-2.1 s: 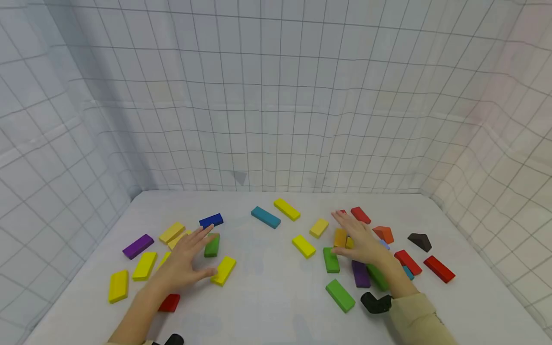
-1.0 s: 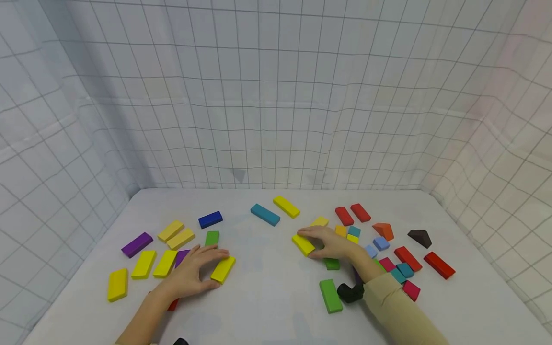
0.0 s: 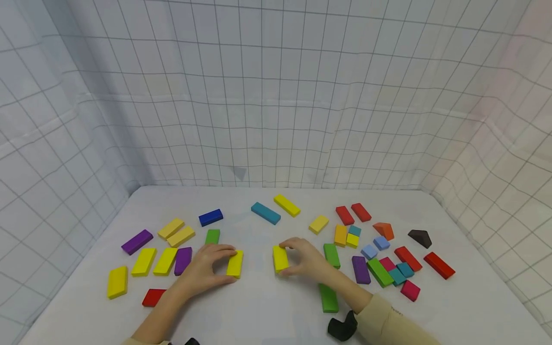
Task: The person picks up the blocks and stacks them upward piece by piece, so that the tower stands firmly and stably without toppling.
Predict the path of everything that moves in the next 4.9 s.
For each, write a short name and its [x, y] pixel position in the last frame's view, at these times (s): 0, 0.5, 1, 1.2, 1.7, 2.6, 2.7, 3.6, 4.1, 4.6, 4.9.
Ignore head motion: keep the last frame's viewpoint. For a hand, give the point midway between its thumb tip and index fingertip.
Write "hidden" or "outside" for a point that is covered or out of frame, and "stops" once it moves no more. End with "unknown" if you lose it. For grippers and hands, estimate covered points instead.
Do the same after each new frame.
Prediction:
yellow rectangular block: [280, 259] [260, 262] stops
green rectangular block: [329, 299] [329, 299] [329, 299] [329, 299] [329, 299] [326, 294] [322, 287] [272, 263] stops
green rectangular block: [331, 255] [331, 255] [331, 255] [331, 255] [331, 255] [331, 255] [330, 255] [287, 264] stops
left hand: [228, 265] [235, 263] [236, 264] [235, 264] [250, 265] [318, 296] [314, 290] [266, 265] [263, 265] [240, 263] [239, 265]
right hand: [270, 259] [249, 262] [244, 263] [244, 263] [287, 240] [322, 256] [321, 256] [278, 264] stops

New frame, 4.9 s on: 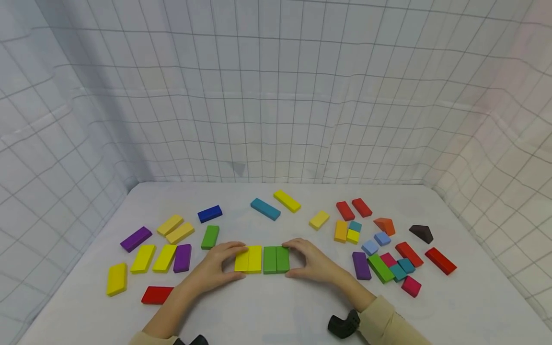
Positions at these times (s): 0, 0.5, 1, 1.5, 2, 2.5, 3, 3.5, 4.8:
pale yellow block: [319, 219] [319, 219] [319, 219] [319, 219] [318, 219] [319, 220] [282, 229] [257, 236] [253, 241]
right hand: [275, 260] [274, 260] [266, 259] [267, 260] [303, 220] [311, 219] [278, 229] [253, 235] [259, 231]

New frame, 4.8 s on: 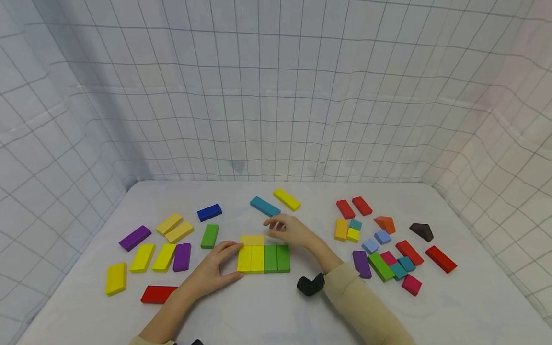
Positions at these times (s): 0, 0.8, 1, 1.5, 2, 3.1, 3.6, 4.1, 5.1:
orange rectangular block: [341, 229] [341, 229] [341, 230] [333, 232] [303, 231] [276, 239] stops
right hand: [259, 230] [333, 225] [330, 227] [324, 229] [299, 233] [273, 237] [274, 237] [325, 237] [342, 267]

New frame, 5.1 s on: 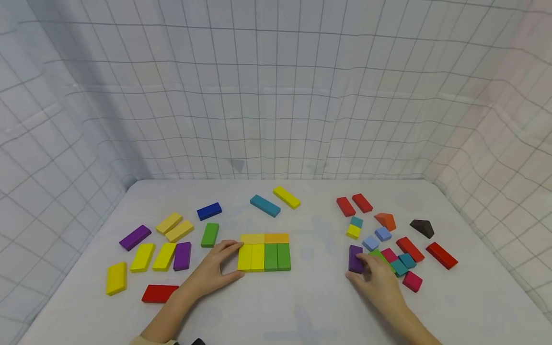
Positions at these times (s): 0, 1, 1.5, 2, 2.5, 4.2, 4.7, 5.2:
purple rectangular block: [355, 259] [323, 258] [256, 276] [250, 278] stops
green rectangular block: [379, 257] [379, 257] [379, 257] [379, 257] [379, 257] [374, 267] [310, 272] [279, 281]
right hand: [343, 265] [318, 263] [255, 278] [248, 278] [248, 277] [361, 267] [302, 274] [271, 284]

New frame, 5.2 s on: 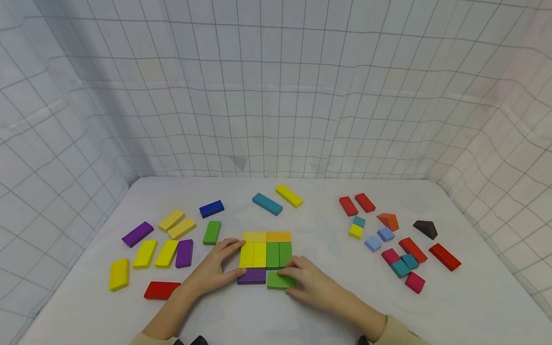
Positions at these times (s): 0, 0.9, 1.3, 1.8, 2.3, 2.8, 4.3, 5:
red rectangular block: [348, 206] [348, 206] [348, 206] [348, 206] [347, 204] [340, 206] [253, 252] [252, 252]
right hand: [272, 283] [271, 274] [269, 270] [306, 216] [337, 206] [330, 207] [247, 252] [318, 200]

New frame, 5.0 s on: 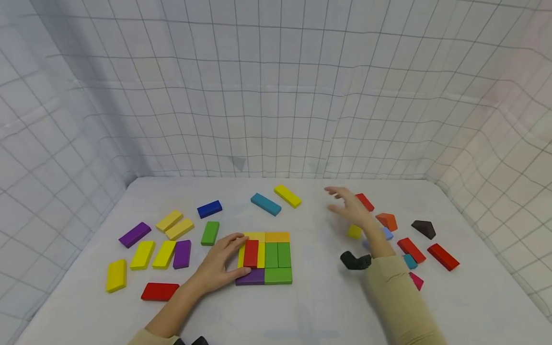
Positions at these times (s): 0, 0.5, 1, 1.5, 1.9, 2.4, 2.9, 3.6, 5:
red rectangular block: [366, 202] [359, 203] [352, 204] [323, 208] [281, 250] stops
long teal block: [266, 204] [266, 204] [266, 204] [266, 204] [266, 204] [266, 204] [266, 204] [266, 204] [265, 220]
right hand: [317, 200] [348, 203] [342, 204] [313, 210] [271, 249] [268, 254] [269, 253] [270, 210] [270, 223]

